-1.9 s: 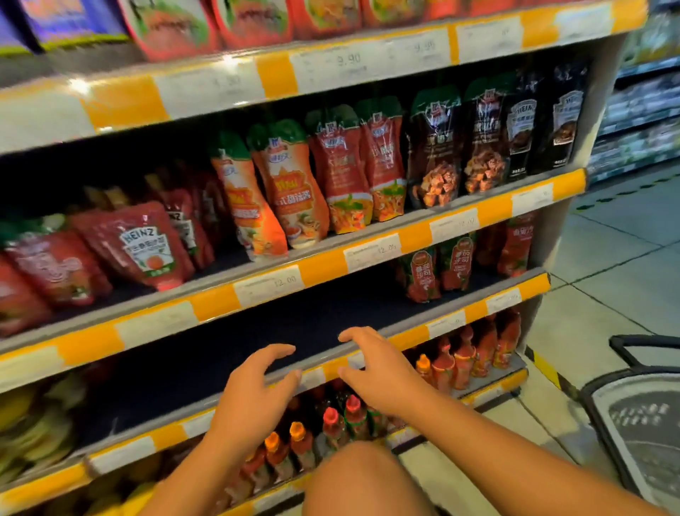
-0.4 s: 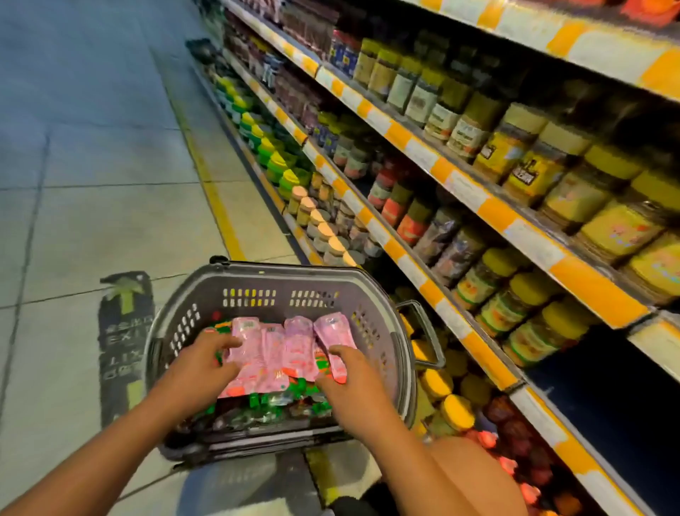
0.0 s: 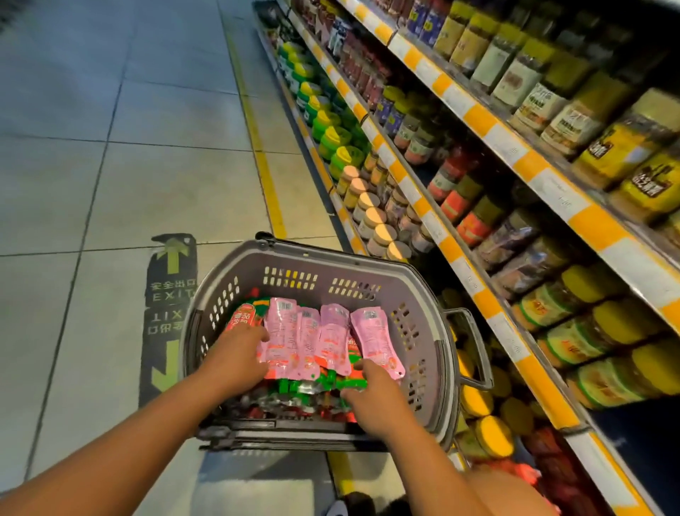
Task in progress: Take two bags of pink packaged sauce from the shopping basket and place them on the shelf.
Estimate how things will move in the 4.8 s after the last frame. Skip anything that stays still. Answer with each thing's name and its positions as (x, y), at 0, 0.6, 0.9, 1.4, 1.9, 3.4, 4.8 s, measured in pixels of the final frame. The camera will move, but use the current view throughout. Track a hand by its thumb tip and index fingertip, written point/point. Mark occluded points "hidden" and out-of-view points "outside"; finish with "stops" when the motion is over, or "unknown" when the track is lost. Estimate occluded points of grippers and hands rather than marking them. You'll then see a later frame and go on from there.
green and red ketchup pouch: (244, 319) (255, 325) (326, 363) (372, 365) (387, 374) outside hidden
pink sauce pouch with green cap: (280, 335) (280, 335) (280, 335) (280, 335) (290, 332) outside outside
left hand: (266, 365)/(268, 340) (251, 344)/(265, 339) (304, 381)/(331, 366) (267, 375)/(298, 327) (286, 377)/(294, 357) outside outside
right hand: (345, 389)/(352, 363) (331, 378)/(336, 367) (332, 345)/(319, 357) (361, 360)/(367, 353) (375, 366)/(383, 358) outside unknown

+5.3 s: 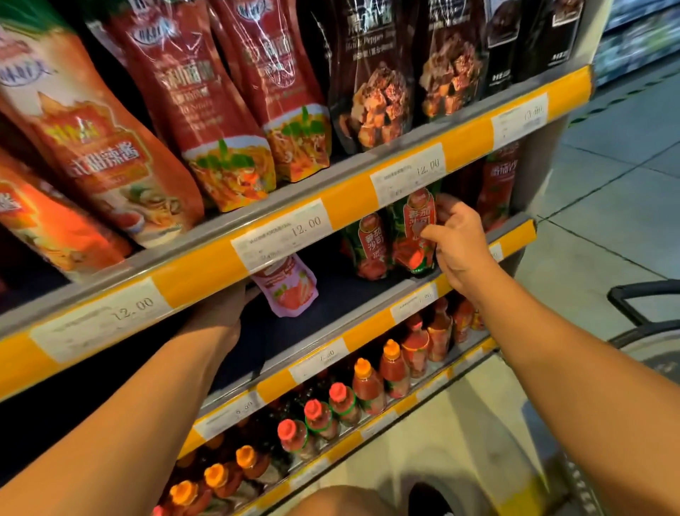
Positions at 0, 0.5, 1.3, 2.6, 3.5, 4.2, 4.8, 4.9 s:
pink sauce pouch with green cap: (287, 293) (292, 281) (285, 259) (279, 237) (281, 250) stops
right hand: (415, 233)/(420, 205) (419, 254)/(418, 226) (332, 352)/(329, 319) (335, 351)/(327, 320) (421, 260)/(434, 248) (372, 344)/(373, 300) outside outside

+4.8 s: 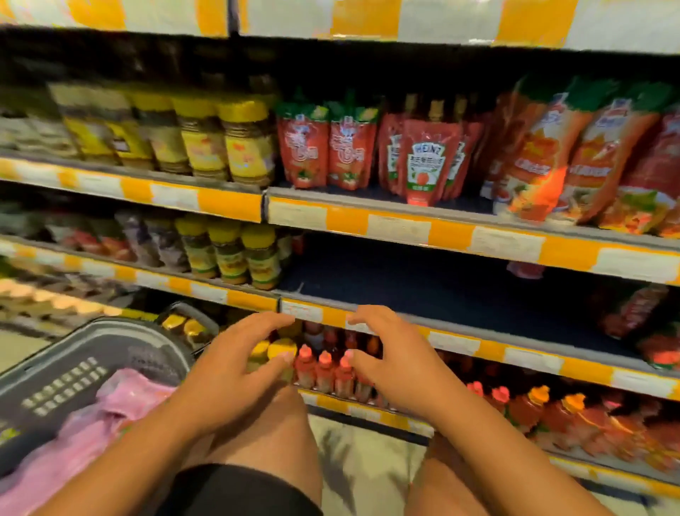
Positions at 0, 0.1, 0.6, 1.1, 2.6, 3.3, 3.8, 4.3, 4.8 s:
pink sauce pouch with green cap: hidden hidden outside outside outside outside outside outside (90, 341)
pink sauce pouch with green cap: (136, 394) (136, 394) (136, 394) (136, 394) (117, 405) (95, 405) (101, 400) (119, 392) (273, 308)
left hand: (293, 355)/(298, 319) (240, 359)/(244, 327) outside outside outside outside outside outside (29, 324)/(33, 339)
right hand: (346, 346)/(347, 315) (302, 351)/(301, 318) (94, 426)/(102, 390) (108, 446)/(107, 421) (153, 429)/(122, 401) (120, 433)/(107, 394) (133, 384)/(134, 384) (141, 362)/(141, 359) (306, 285)/(306, 281)

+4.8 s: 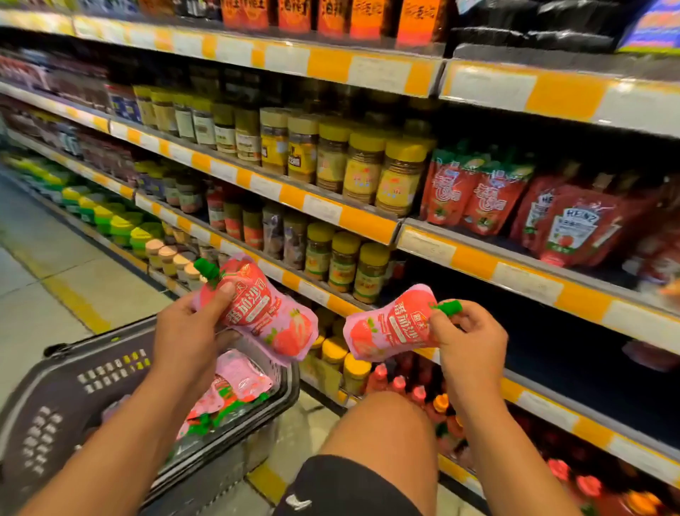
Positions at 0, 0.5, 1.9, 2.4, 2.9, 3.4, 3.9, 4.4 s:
pink sauce pouch with green cap: (262, 311) (469, 349) (648, 381) (618, 362) (611, 340) (614, 329) (615, 326) (621, 330)
pink sauce pouch with green cap: (395, 325) (627, 416) outside outside outside outside stops
left hand: (232, 287)/(233, 298) (438, 318)/(437, 319) (661, 355)/(638, 346) (602, 385)/(601, 364) (594, 356)/(595, 343) (597, 345)/(598, 328) (602, 337)/(601, 321) (608, 340)/(605, 325)
right hand: (433, 313)/(435, 309) (671, 410)/outside outside outside outside outside outside outside

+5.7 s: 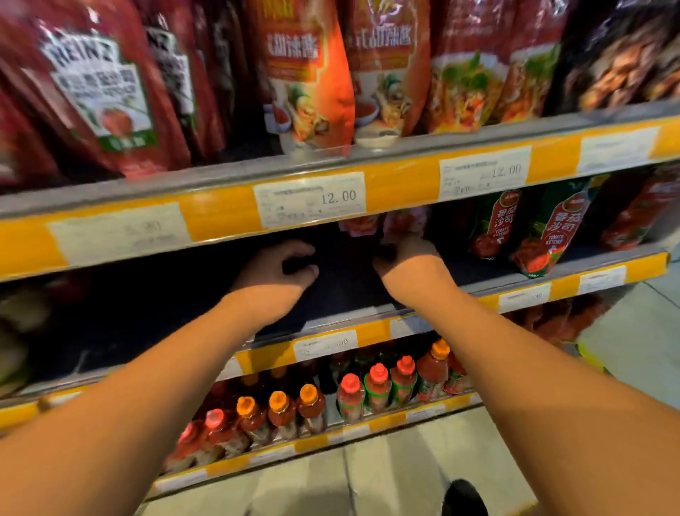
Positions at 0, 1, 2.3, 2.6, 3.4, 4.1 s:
left hand: (314, 268)/(314, 251) outside outside outside unknown
right hand: (377, 256)/(382, 251) outside outside outside outside outside

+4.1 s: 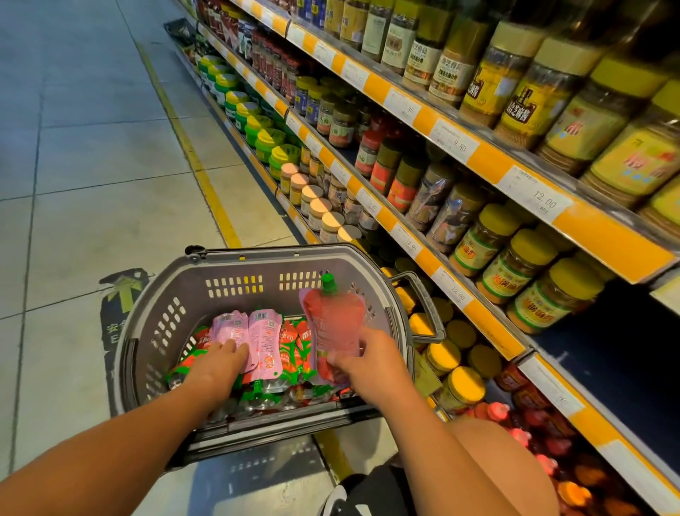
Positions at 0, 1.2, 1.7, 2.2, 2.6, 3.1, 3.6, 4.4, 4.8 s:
pink sauce pouch with green cap: (334, 330) (425, 336) outside outside outside outside outside outside outside
pink sauce pouch with green cap: (229, 333) (317, 299) (448, 321) outside outside outside outside outside outside
left hand: (222, 380)/(242, 348) (294, 242)/(305, 257) (433, 256)/(434, 271) outside outside outside outside outside outside
right hand: (329, 353)/(333, 341) (399, 351)/(409, 339) (608, 478)/(627, 468) outside outside outside outside outside outside

